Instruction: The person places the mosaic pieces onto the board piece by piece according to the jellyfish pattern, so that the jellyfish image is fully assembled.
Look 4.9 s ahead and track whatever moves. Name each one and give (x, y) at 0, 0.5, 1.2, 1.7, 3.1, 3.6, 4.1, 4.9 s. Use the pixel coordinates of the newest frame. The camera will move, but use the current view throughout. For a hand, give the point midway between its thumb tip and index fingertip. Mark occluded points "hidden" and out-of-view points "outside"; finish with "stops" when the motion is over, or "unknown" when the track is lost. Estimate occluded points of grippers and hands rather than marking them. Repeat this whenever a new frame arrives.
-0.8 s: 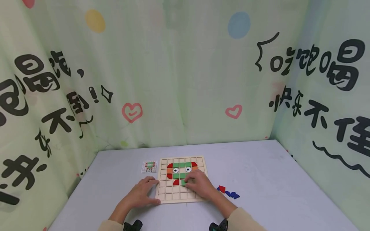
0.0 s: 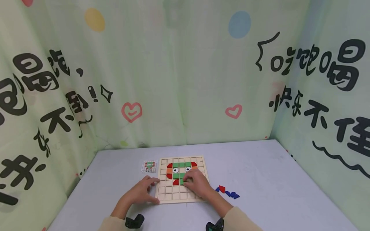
red quarter-circle tile: (222, 189) (222, 188) (221, 187) (222, 188) (195, 183) (194, 183) (194, 182) (190, 181)
right hand: (188, 181) (200, 180) (224, 185) (225, 187) (201, 181) (200, 180) (195, 181) (195, 180)

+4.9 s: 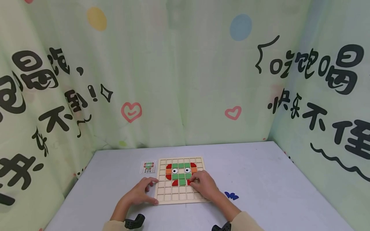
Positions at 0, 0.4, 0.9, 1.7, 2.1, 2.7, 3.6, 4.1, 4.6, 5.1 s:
blue semicircle tile: (217, 190) (217, 190) (217, 190) (217, 190) (217, 190) (217, 190) (213, 189) (213, 187) (207, 185) (192, 186)
right hand: (195, 181) (193, 181) (190, 180) (191, 179) (203, 179) (220, 185) (216, 187) (215, 186) (209, 184) (196, 186)

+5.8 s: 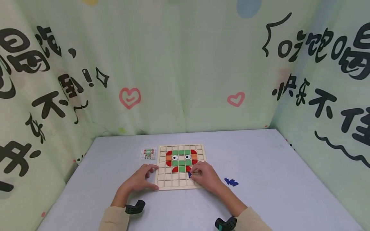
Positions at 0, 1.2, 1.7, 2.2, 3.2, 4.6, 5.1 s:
blue semicircle tile: (214, 184) (214, 184) (214, 182) (209, 179) (191, 181) stops
right hand: (196, 173) (215, 182) (216, 180) (212, 178) (194, 180) (193, 181) (202, 179)

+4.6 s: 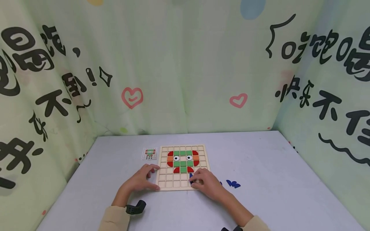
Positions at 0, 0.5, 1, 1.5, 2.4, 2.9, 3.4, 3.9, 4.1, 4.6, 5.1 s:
blue semicircle tile: (220, 184) (220, 184) (220, 184) (220, 185) (216, 183) (216, 182) (205, 178) (191, 176) (187, 176) (184, 175) (184, 176)
right hand: (195, 182) (203, 180) (219, 181) (223, 184) (218, 181) (218, 181) (207, 178) (193, 176) (190, 175) (187, 174) (193, 173)

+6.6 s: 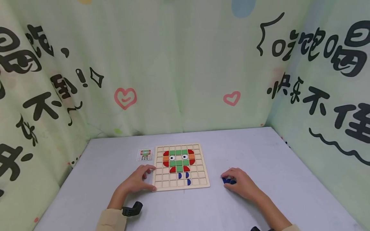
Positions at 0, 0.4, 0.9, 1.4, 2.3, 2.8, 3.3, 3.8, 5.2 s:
blue semicircle tile: (224, 180) (223, 179) (215, 177) (202, 179) (183, 181) stops
blue semicircle tile: (228, 181) (228, 181) (228, 181) (228, 181) (228, 181) (228, 181) (228, 181) hidden (210, 173)
right hand: (226, 179) (225, 178) (217, 177) (204, 178) (186, 180) (186, 180) (203, 178) (226, 177) (213, 174)

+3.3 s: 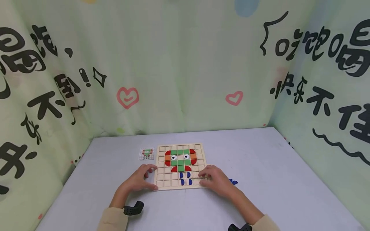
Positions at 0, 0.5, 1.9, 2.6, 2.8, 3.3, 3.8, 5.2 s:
blue semicircle tile: (231, 180) hidden (211, 173) (211, 176) (211, 176) (208, 173) (194, 173) (175, 174)
right hand: (204, 178) (227, 177) (214, 174) (214, 175) (214, 175) (212, 173) (198, 173) (179, 173)

